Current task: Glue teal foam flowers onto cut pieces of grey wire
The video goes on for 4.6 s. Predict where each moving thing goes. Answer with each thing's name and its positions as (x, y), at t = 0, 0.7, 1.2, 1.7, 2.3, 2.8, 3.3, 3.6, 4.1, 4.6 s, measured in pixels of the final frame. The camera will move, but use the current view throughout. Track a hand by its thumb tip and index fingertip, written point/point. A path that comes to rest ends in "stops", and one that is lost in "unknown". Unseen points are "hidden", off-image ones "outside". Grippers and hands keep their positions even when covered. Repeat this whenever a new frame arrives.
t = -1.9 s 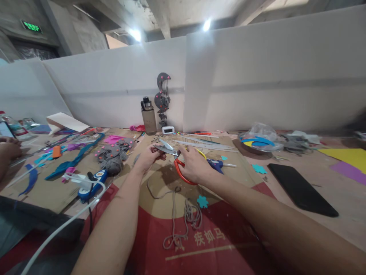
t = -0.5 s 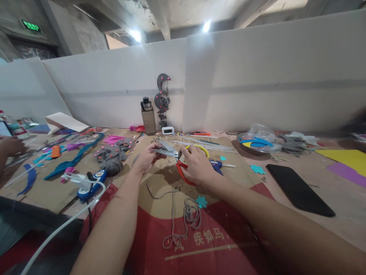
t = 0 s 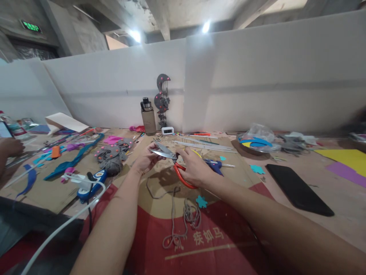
scissors with red and yellow handles: (178, 160) (177, 161) (176, 160) (175, 160) (175, 158) (185, 155) (225, 162) (250, 167) (256, 173) (254, 160)
small grey yarn-wrapped piece: (157, 154) (159, 152) (160, 151) (159, 150) (159, 150) (162, 156) (162, 170) stops
small grey yarn-wrapped piece: hidden hidden hidden hidden hidden (185, 175) (185, 175) (185, 175) (187, 172) (196, 149)
left hand: (163, 153)/(162, 148) (164, 150)/(162, 150) (163, 150)/(161, 150) (163, 149)/(160, 150) (161, 149)/(158, 150) (165, 158)/(164, 154) (160, 164)/(164, 163) (173, 155)/(172, 155) (183, 175)/(185, 171) (196, 151)/(194, 149)
right hand: (175, 166)/(175, 154) (171, 167)/(172, 165) (171, 166)/(174, 167) (170, 165)/(174, 167) (170, 165)/(171, 163) (178, 154)/(180, 155) unknown

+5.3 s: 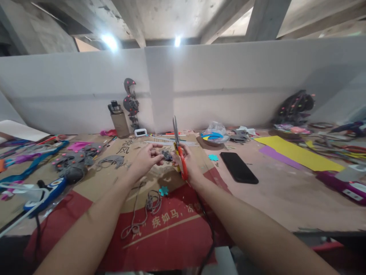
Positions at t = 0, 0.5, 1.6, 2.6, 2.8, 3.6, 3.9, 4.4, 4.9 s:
scissors with red and yellow handles: (179, 150) (180, 152) hidden (168, 161) (168, 161) (168, 160) (168, 160) (169, 158) (173, 154)
small grey yarn-wrapped piece: (167, 156) (170, 156) (157, 154) (150, 153) (151, 153) (150, 153) (150, 152) (151, 151) (151, 147)
left hand: (166, 156)/(163, 147) (167, 154)/(165, 148) (159, 152)/(155, 153) (154, 153)/(152, 148) (154, 152)/(152, 150) (153, 153)/(148, 152) (153, 153)/(148, 152) (153, 151)/(148, 151) (153, 146)/(151, 146)

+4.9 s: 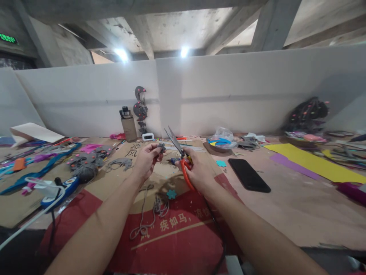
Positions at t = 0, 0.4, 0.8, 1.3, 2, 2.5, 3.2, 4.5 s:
scissors with red and yellow handles: (182, 157) (204, 155) (209, 163) (214, 166) stops
small grey yarn-wrapped piece: (161, 148) (163, 150) (164, 152) (165, 152) (173, 160) stops
left hand: (163, 148)/(161, 149) (165, 150)/(162, 150) (165, 152)/(163, 152) (167, 152)/(164, 154) (175, 158)/(173, 160) (175, 158)/(173, 162) (174, 158)/(174, 160) (171, 160)/(171, 162)
right hand: (178, 163)/(180, 149) (202, 158)/(204, 151) (209, 166)/(211, 163) (172, 151)/(170, 152) (177, 158)/(175, 160) stops

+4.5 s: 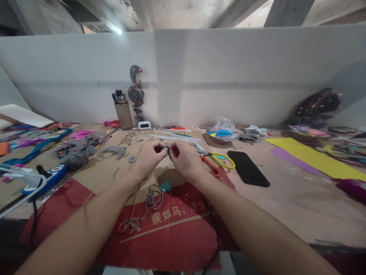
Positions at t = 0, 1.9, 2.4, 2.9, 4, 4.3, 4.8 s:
scissors with red and yellow handles: (212, 158) (212, 158) (204, 157) hidden (167, 148) stops
small grey yarn-wrapped piece: (168, 149) (157, 140) (151, 138) (146, 135) (138, 136) stops
left hand: (166, 150)/(166, 153) (159, 140)/(156, 142) (152, 137)/(149, 138) (147, 135)/(145, 135) (139, 132)/(135, 133) (141, 132)/(137, 134) (142, 132)/(139, 135)
right hand: (172, 151)/(171, 151) (192, 145)/(191, 145) (206, 162)/(207, 159) unknown

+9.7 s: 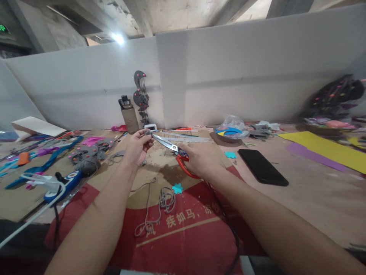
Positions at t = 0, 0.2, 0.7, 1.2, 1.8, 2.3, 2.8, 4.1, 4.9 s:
left hand: (152, 136)/(148, 131) (152, 136)/(148, 131) (152, 137)/(148, 132) (151, 137)/(148, 131) (151, 137)/(148, 132) (151, 137)/(147, 131) (153, 135)/(149, 133) (156, 137)/(155, 135) (157, 137)/(156, 136)

